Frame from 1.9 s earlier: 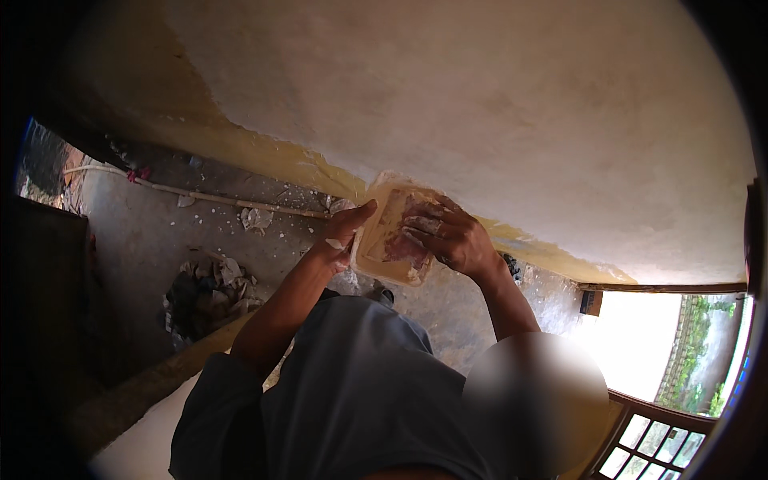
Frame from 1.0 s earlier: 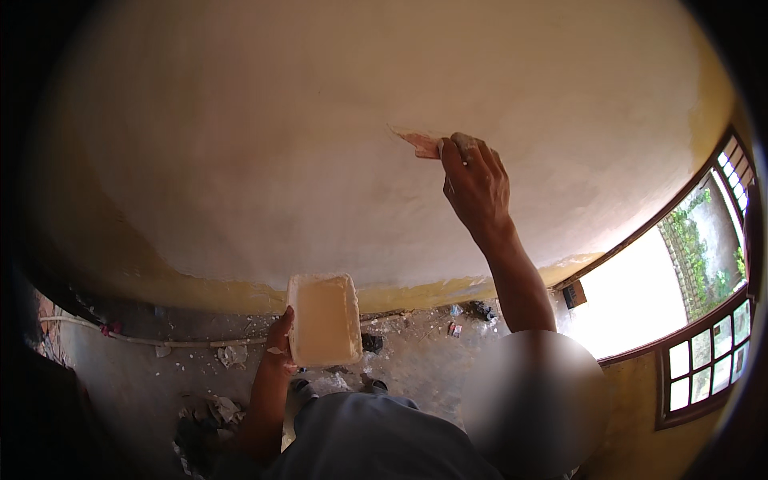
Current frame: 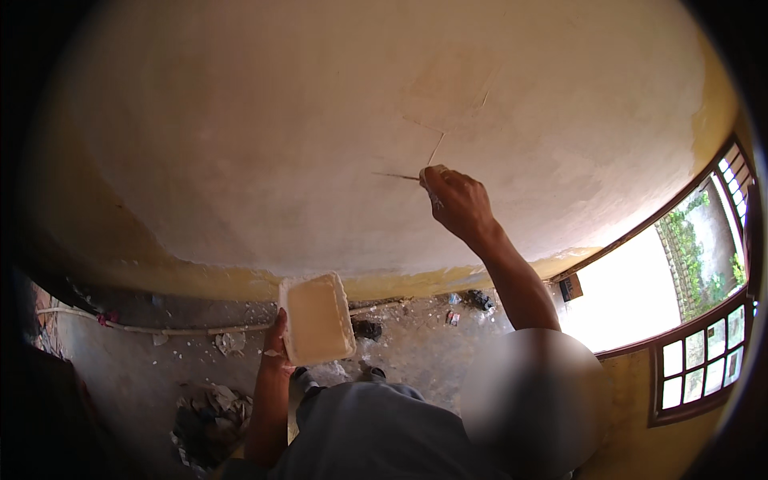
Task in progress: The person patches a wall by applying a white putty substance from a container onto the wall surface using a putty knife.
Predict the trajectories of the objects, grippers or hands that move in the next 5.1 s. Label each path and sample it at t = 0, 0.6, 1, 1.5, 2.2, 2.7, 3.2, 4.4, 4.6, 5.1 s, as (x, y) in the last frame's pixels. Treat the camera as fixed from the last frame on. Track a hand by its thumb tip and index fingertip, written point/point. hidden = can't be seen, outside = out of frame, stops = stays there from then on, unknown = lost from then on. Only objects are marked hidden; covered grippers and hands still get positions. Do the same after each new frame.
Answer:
rectangular plastic putty container: (317, 318) (320, 318) (321, 318) (324, 320) (323, 319) (321, 319) (318, 323) (317, 324) (317, 322) (333, 322)
wide reddish putty knife: (404, 176) (527, 64) (448, 101) (491, 20) (499, 125) (508, 136) (400, 97) (403, 201) (408, 205) (513, 135)
left hand: (281, 310)/(300, 302) (284, 311)/(302, 302) (288, 310)/(306, 299) (289, 312)/(309, 304) (286, 312)/(306, 303) (286, 310)/(307, 304) (286, 310)/(308, 306) (283, 314)/(300, 305) (281, 314)/(301, 306) (297, 310)/(316, 302)
right hand: (437, 180)/(436, 175) (548, 73)/(552, 64) (485, 104)/(482, 91) (494, 45)/(491, 34) (498, 141)/(504, 132) (504, 152)/(504, 144) (442, 118)/(453, 111) (430, 210)/(435, 208) (424, 217)/(427, 218) (522, 152)/(524, 147)

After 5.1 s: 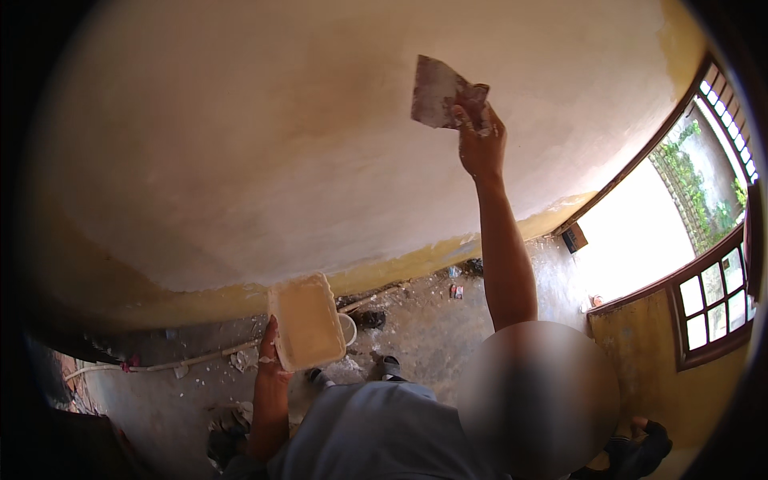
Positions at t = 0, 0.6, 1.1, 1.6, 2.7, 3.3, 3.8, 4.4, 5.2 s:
rectangular plastic putty container: (307, 322) (318, 322) (325, 315) (332, 304) (313, 294) (303, 313) stops
wide reddish putty knife: (444, 94) (409, 82) (464, 126) (359, 290) (415, 201) (443, 113) (463, 32) (439, 122) outside
left hand: (270, 317)/(289, 306) (284, 313)/(307, 303) (290, 307)/(309, 297) (298, 292)/(323, 289) (273, 286)/(296, 275) (266, 308)/(285, 297) (269, 310)/(286, 299) stops
right hand: (457, 109)/(461, 103) (449, 94)/(453, 93) (479, 143)/(481, 138) (399, 287)/(379, 282) (436, 216)/(432, 203) (465, 120)/(463, 115) (493, 65)/(495, 63) (471, 124)/(466, 122) (495, 9)/outside

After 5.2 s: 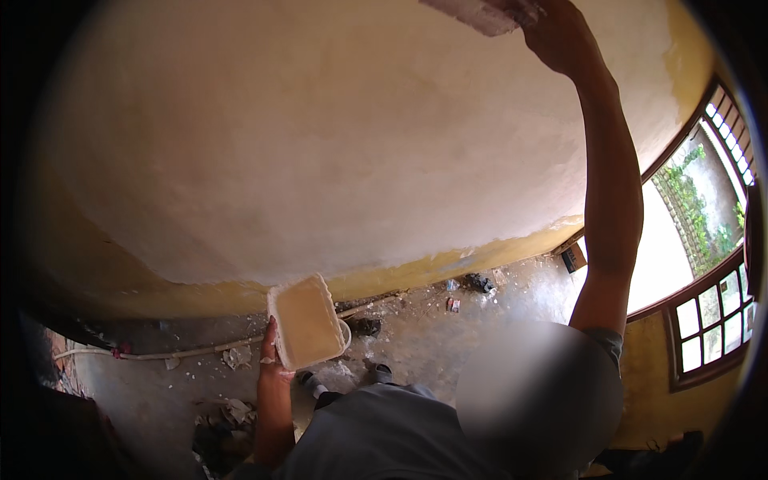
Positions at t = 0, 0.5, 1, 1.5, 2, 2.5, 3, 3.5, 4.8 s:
rectangular plastic putty container: (306, 322) (313, 323) (316, 323) (319, 324) (320, 322) (318, 326) (327, 327) (335, 317) (324, 307)
wide reddish putty knife: (478, 12) (474, 70) (484, 7) (498, 68) (408, 110) (372, 195) (426, 178) (430, 221) (332, 308)
left hand: (271, 317)/(290, 306) (278, 318)/(297, 307) (282, 315)/(302, 305) (285, 317)/(303, 307) (283, 314)/(304, 306) (286, 317)/(303, 308) (294, 316)/(311, 309) (304, 303)/(326, 297) (291, 289)/(315, 294)
right hand: (517, 28)/(504, 10) (512, 53)/(500, 40) (514, 16)/outside (507, 90)/(510, 78) (422, 124)/(426, 122) (395, 205)/(397, 201) (444, 191)/(449, 183) (460, 238)/(455, 229) (362, 308)/(361, 306)

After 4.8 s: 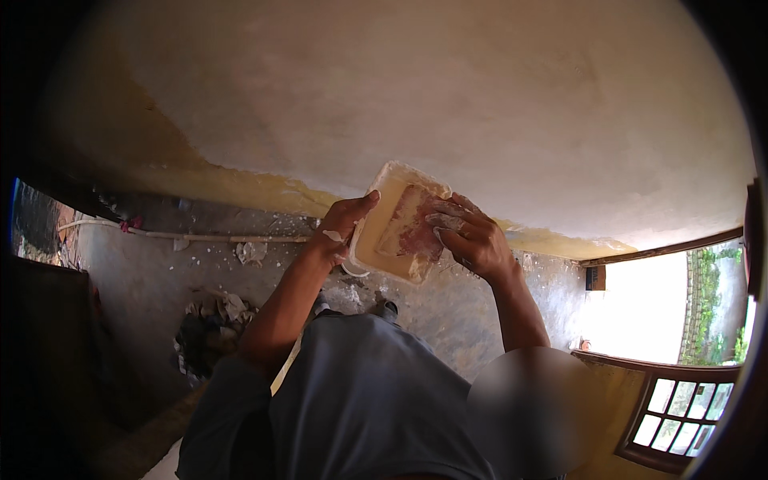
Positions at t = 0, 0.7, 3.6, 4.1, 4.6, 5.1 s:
rectangular plastic putty container: (400, 223) (399, 220) (348, 242) (350, 245) stops
wide reddish putty knife: (413, 226) (426, 215) (505, 49) (477, 105) (483, 136) (643, 57)
left hand: (375, 192)/(391, 207) (367, 189)/(390, 198) (315, 227)/(338, 223) (319, 234)/(338, 228) (320, 227)/(340, 223) (323, 232)/(342, 230)
right hand: (445, 236)/(446, 233) (454, 235)/(456, 236) (517, 62)/(510, 58) (497, 116)/(493, 113) (508, 145)/(503, 144) (640, 79)/(640, 72)

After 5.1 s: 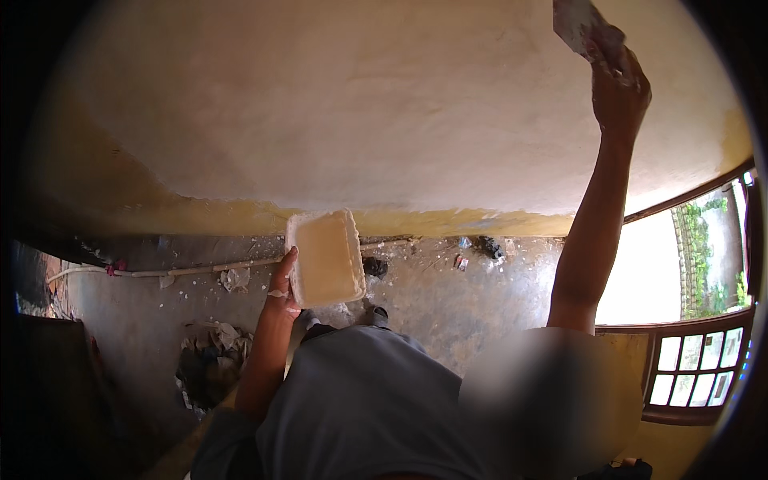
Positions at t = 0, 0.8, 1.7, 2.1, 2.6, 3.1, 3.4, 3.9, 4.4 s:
rectangular plastic putty container: (325, 258) (305, 264) (313, 264) (321, 258) (337, 255) (357, 249) stops
wide reddish putty knife: (584, 26) (550, 169) (525, 180) (303, 106) (564, 184) (366, 258) (360, 253) (381, 233) (362, 250)
left hand: (293, 251)/(311, 246) (275, 259)/(289, 253) (282, 256)/(297, 252) (290, 250)/(305, 244) (305, 242)/(320, 239) (328, 234)/(349, 235) (329, 236)/(349, 238) (324, 232)/(342, 233) (324, 231)/(347, 231)
right hand: (584, 48)/(584, 41) (546, 181)/(547, 174) (526, 193)/(528, 187) (318, 123)/(324, 109) (558, 202)/(561, 196) (389, 261)/(374, 253) (388, 253)/(374, 247) (399, 236)/(396, 233) (393, 254)/(374, 246)

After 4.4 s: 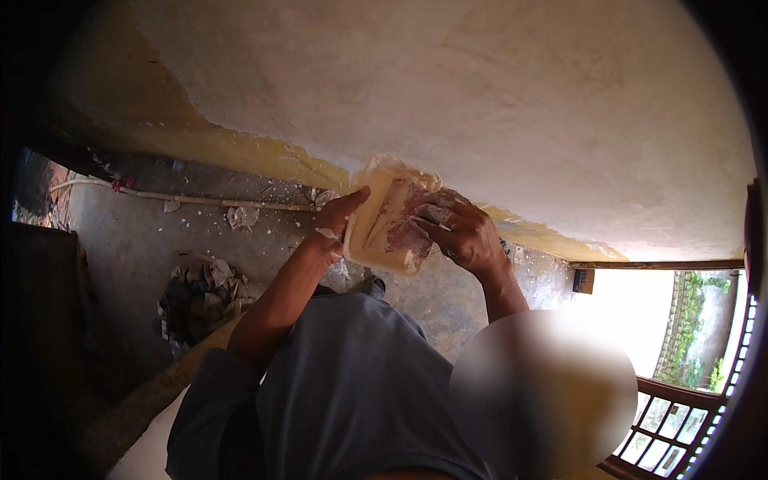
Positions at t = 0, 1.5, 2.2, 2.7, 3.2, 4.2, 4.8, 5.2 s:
rectangular plastic putty container: (391, 215) (342, 208) (338, 210) (335, 210) (339, 214) (342, 213) stops
wide reddish putty knife: (402, 218) outside (528, 32) (587, 14) (649, 7) hidden hidden (455, 79)
left hand: (365, 188)/(387, 195) (301, 190)/(325, 187) unknown
right hand: (433, 231)/(417, 218) (552, 21)/outside (557, 57)/(554, 44) unknown

